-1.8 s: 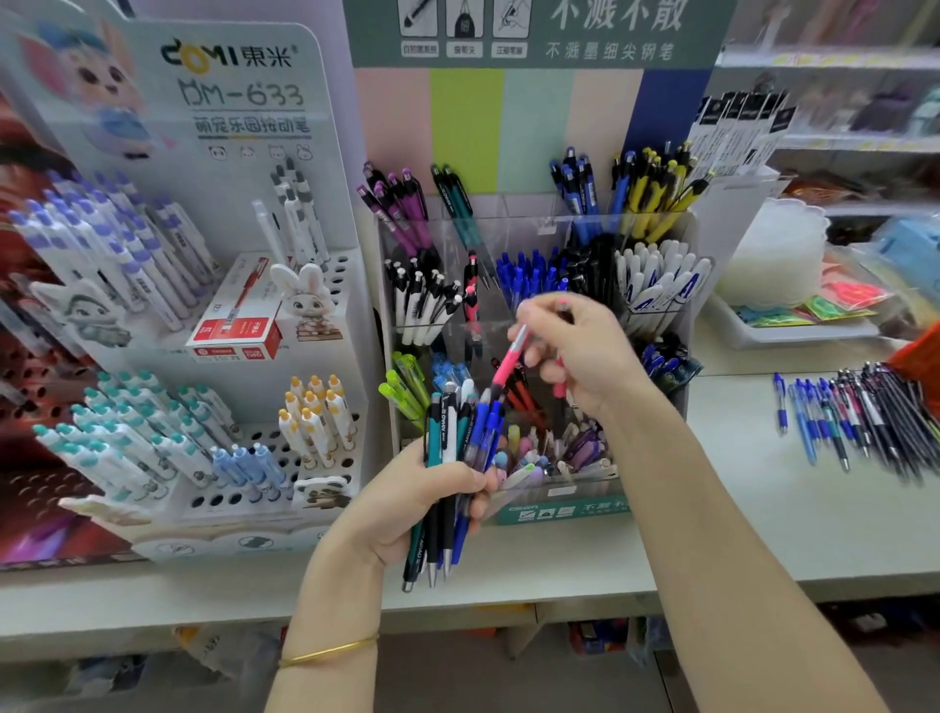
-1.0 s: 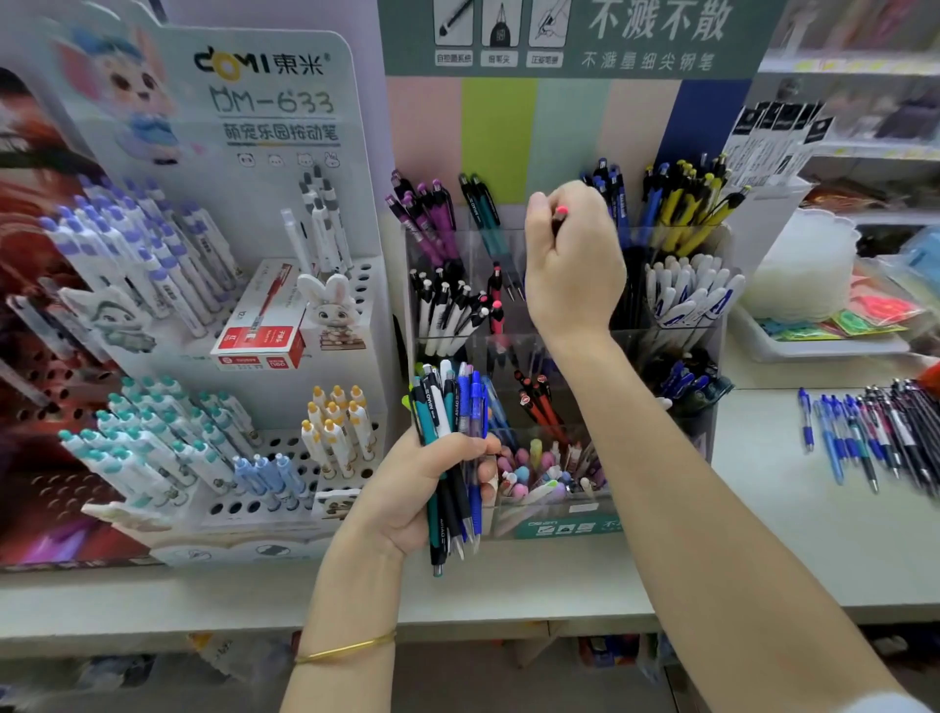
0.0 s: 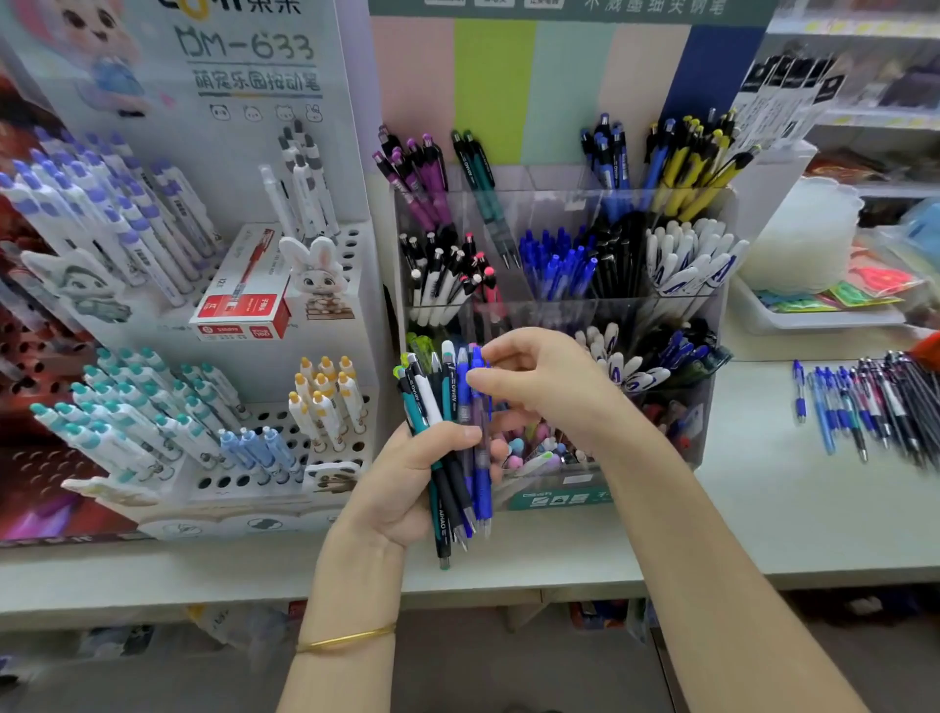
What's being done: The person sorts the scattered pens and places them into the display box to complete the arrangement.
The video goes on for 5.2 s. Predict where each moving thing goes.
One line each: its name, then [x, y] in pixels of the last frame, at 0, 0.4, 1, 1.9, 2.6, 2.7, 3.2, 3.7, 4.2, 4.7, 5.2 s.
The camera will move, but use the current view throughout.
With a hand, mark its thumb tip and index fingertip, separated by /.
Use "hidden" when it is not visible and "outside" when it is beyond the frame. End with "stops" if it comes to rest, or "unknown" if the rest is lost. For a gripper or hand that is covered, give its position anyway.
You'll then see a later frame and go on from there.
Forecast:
bunch of assorted pens: [449, 441] [473, 466] [474, 473] [475, 473] [485, 474] [482, 476] [467, 463] [481, 423] [493, 410] [474, 392] [473, 399]
teal and black pens: hidden hidden hidden [509, 416] [540, 452] [540, 457] [563, 463] [616, 478] [642, 394] [582, 410] [559, 407]
left hand: [488, 439]/[503, 408] [501, 458]/[529, 428] [516, 483]/[532, 437] [507, 433]/[528, 437] [528, 474]/[511, 443] [527, 470]/[504, 443] [477, 409]/[485, 419] [478, 373]/[491, 370] [526, 375]/[515, 365] [504, 355]/[485, 354] [469, 349]/[495, 356]
right hand: [466, 373]/[469, 363] [507, 393]/[499, 390] [511, 383]/[511, 363] [521, 364]/[501, 341] [481, 406]/[506, 420] [488, 401]/[503, 413] [521, 402]/[524, 406] [586, 413]/[575, 424] [640, 311]/[633, 359] [525, 388]/[525, 388] [509, 411]/[491, 387]

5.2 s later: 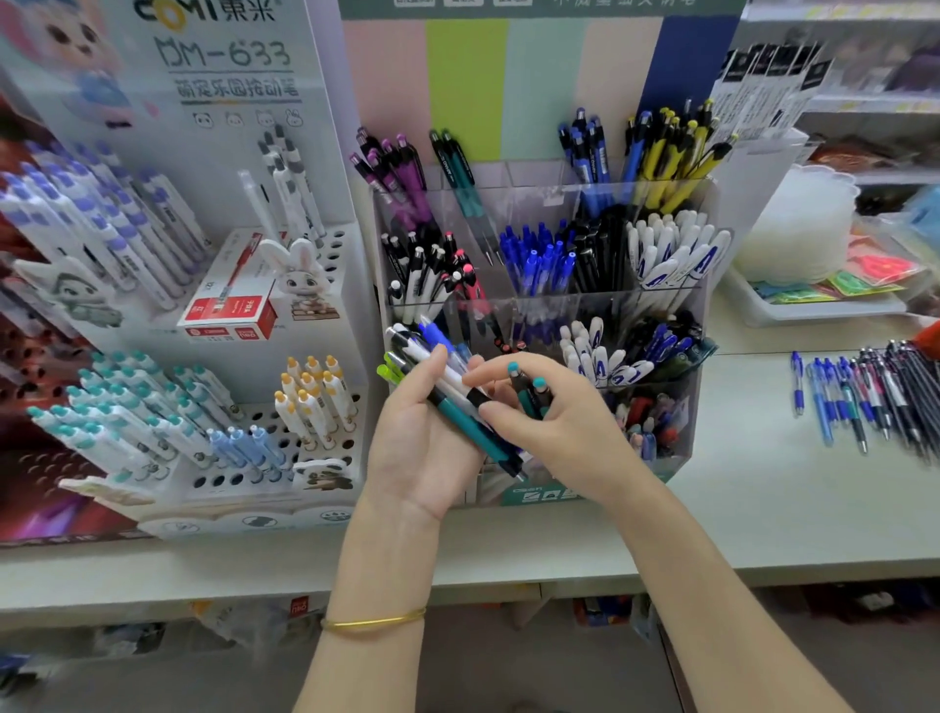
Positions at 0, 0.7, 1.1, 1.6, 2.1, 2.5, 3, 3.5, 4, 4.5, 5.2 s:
bunch of assorted pens: [452, 394] [427, 400] [409, 383] [443, 357] [460, 317] [443, 302] [428, 327] [426, 343] [435, 351] [426, 357] [466, 371]
teal and black pens: [532, 400] [512, 397] [518, 435] [603, 242] [512, 71] [469, 153] [462, 181] stops
translucent blue pens: hidden hidden hidden hidden hidden [462, 283] [447, 311] [450, 330] [464, 333] [497, 317] [535, 321]
left hand: [446, 345]/[476, 351] [425, 346]/[441, 352] [405, 334]/[419, 344] [456, 312]/[465, 317] [503, 302]/[503, 273] [479, 279]/[493, 256] [454, 316]/[476, 281] [458, 328]/[478, 296] [463, 324]/[489, 297] [443, 318]/[444, 300] [483, 323]/[505, 316]
right hand: [484, 405]/[464, 382] [463, 399]/[438, 377] [469, 442]/[459, 390] [635, 168]/[624, 175] outside [444, 136]/[473, 154] [466, 156]/[484, 114] [494, 153]/[491, 122] [436, 270]/[452, 284] [519, 317]/[528, 316] [562, 345]/[556, 317]

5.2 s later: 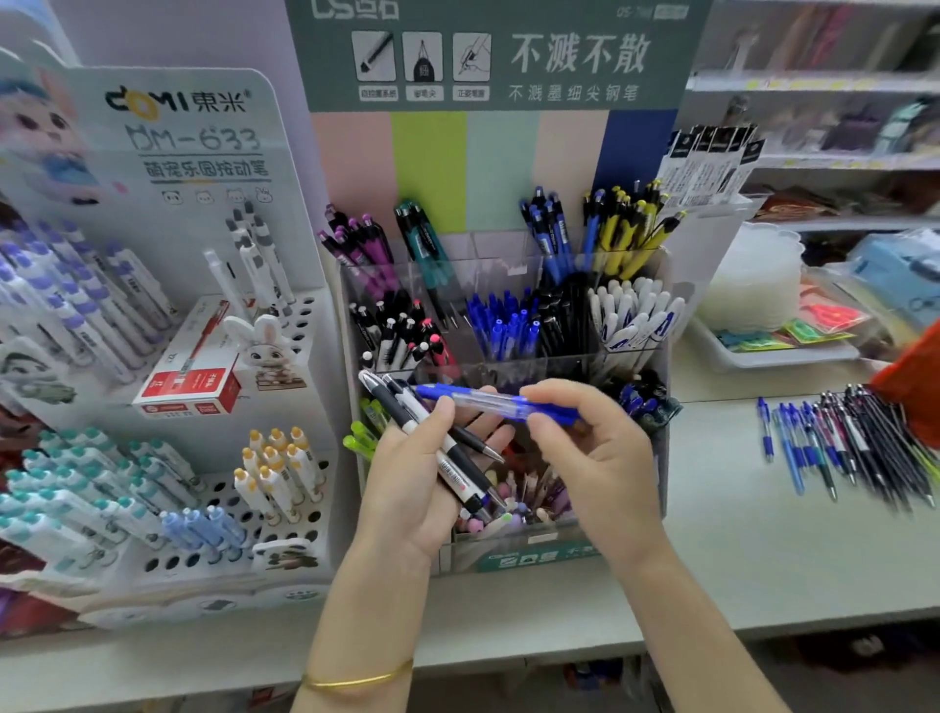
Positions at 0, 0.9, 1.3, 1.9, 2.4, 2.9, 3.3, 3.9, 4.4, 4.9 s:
bunch of assorted pens: [433, 444] [451, 444] [454, 444] [446, 437] [435, 431] [434, 428] [426, 436] [439, 451] [439, 449] [467, 468]
translucent blue pens: [496, 403] [553, 312] [530, 282] [512, 305] [497, 319] [497, 319] hidden hidden hidden hidden
purple and black pen: hidden hidden [460, 418] [458, 411] [450, 407] [453, 403] [468, 409] [491, 426] [534, 396] [499, 448]
white pens with black grips: hidden hidden hidden hidden hidden [421, 445] [417, 453] [430, 462] [443, 471] [461, 491]
white pen with blue trim: hidden hidden hidden [443, 418] [435, 422] [434, 424] [429, 434] [443, 451] [441, 446] [473, 452]
left hand: [450, 396]/[472, 386] [485, 420]/[487, 401] [486, 420]/[495, 401] [486, 423]/[501, 387] [472, 413]/[485, 384] [476, 419]/[488, 394] [467, 419]/[498, 398] [473, 427]/[506, 417] [453, 406]/[488, 413] [501, 429]/[535, 437]
right hand: [527, 419]/[519, 393] [557, 286]/[558, 291] [518, 276]/[533, 262] [488, 291]/[533, 273] [504, 324]/[519, 285] [514, 318]/[508, 295] [455, 351]/[465, 374] [486, 370]/[479, 363] [534, 344]/[536, 344] [464, 381]/[476, 401]

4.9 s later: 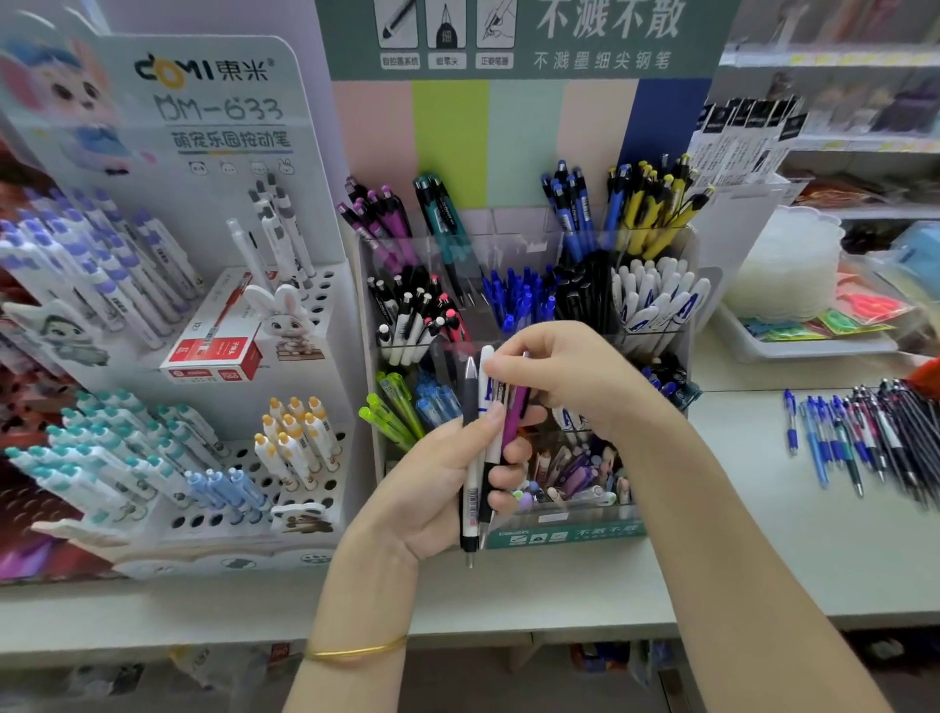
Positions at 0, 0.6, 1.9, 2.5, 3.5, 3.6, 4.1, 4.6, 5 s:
bunch of assorted pens: [479, 441] [445, 389] [355, 391] [345, 382] hidden hidden hidden hidden hidden
purple and black pen: [511, 423] [448, 377] [370, 385] [368, 376] [498, 374] [486, 375] [432, 198] [411, 229] [411, 229]
white pens with black grips: [472, 463] [468, 358] [416, 306] [384, 304] hidden hidden hidden hidden hidden
white pen with blue trim: [485, 426] [463, 404] [355, 399] [344, 392] [466, 373] [453, 370] [363, 338] [367, 341] [431, 340]
left hand: [514, 404]/[548, 414] [437, 349]/[487, 334] [354, 362]/[378, 352] [348, 361]/[382, 341] [487, 365]/[501, 390] [469, 358]/[494, 378] [372, 329]/[400, 335] [374, 327]/[407, 330] [437, 333]/[470, 338]
right hand: [479, 355]/[489, 375] [528, 372]/[546, 369] [447, 295]/[454, 293] [359, 291]/[370, 259] [469, 320]/[473, 345] [471, 298]/[468, 319] [393, 160]/[402, 168] [406, 161]/[401, 115] [478, 239]/[466, 236]

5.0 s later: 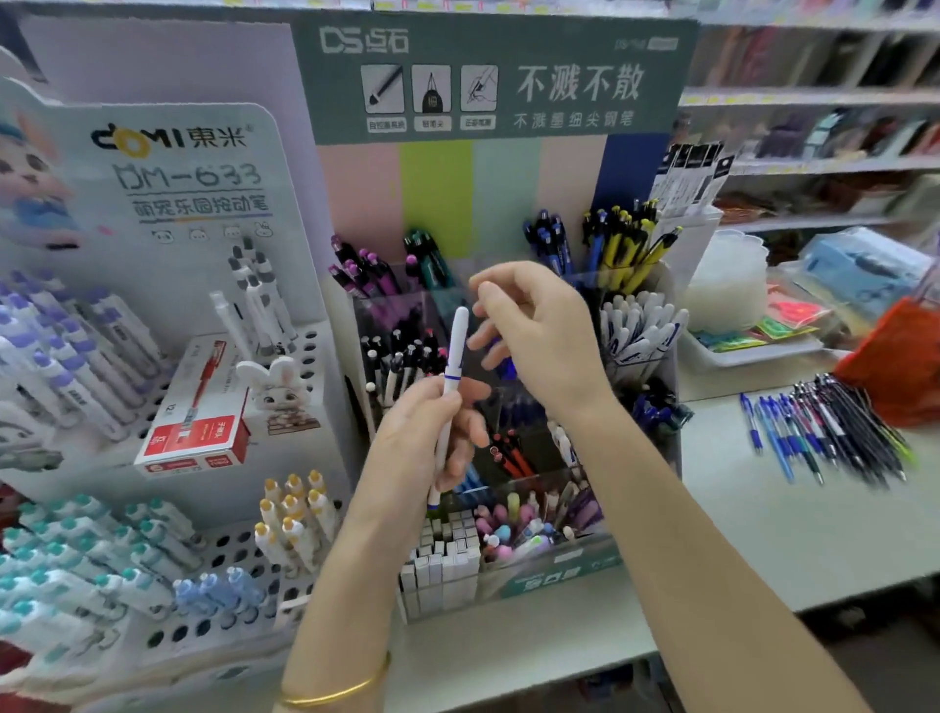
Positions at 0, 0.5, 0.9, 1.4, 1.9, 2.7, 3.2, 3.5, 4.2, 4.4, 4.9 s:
white pen with blue trim: [448, 400] [699, 369] [613, 400] hidden hidden hidden hidden hidden hidden hidden hidden
bunch of blue, black and teal pens: [792, 429] [792, 429] [792, 429] [792, 429] [792, 429] [793, 417] [771, 414] [769, 410] [773, 413] [768, 420] [760, 433]
left hand: [453, 392]/[487, 393] [563, 462]/[572, 430] [553, 449]/[564, 424] [679, 459]/[700, 444] [853, 468]/[823, 449] [831, 428]/[765, 397] [787, 424]/[756, 411] [778, 422]/[763, 410] [801, 414]/[788, 394] [795, 423]/[784, 401] [790, 442]/[775, 414]
right hand: [485, 294]/[472, 292] [740, 323]/[737, 308] [607, 389]/[618, 367] [734, 412]/[715, 401] outside/[929, 472] [915, 436]/[905, 425] [902, 427]/[893, 417] [889, 422]/[879, 413] [803, 456]/[768, 428] [785, 451]/[755, 430] [776, 464]/[750, 443]

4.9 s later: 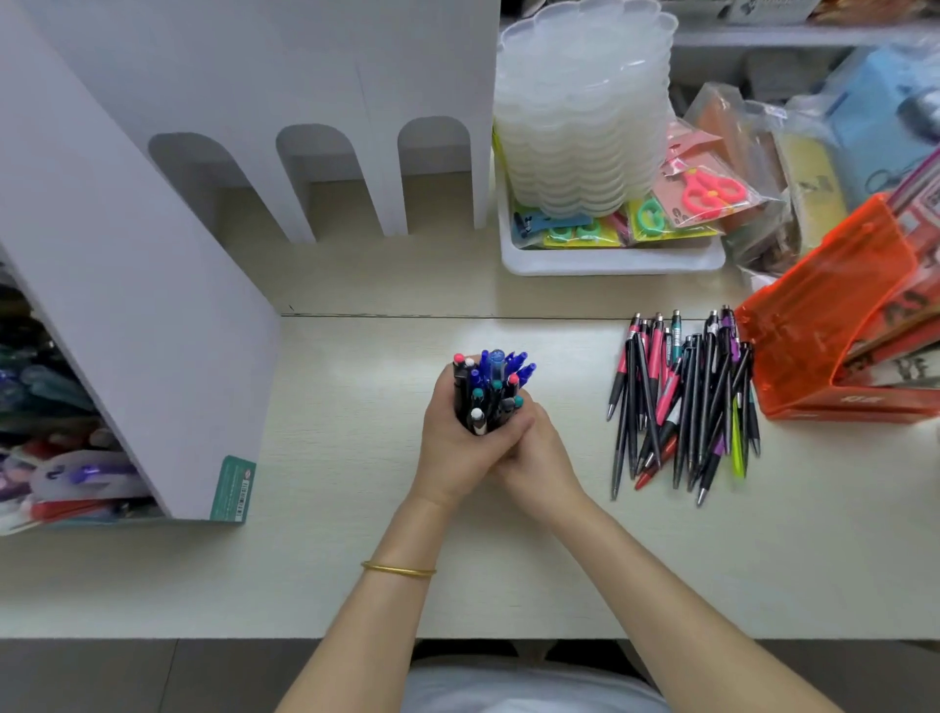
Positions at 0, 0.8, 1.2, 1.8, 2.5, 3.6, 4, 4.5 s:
bunch of blue, black and teal pens: [489, 394] [453, 368] [523, 373] [398, 586] outside outside outside outside
pair of pink and black pens: hidden hidden hidden [415, 578] outside outside outside outside
left hand: [520, 417]/[494, 375] [492, 357]/[479, 340] [577, 367]/[560, 345] [453, 591]/[437, 491] outside outside outside outside
right hand: [477, 446]/[474, 404] [482, 420]/[483, 403] [549, 422]/[548, 415] [464, 458]/[452, 466] outside outside outside outside

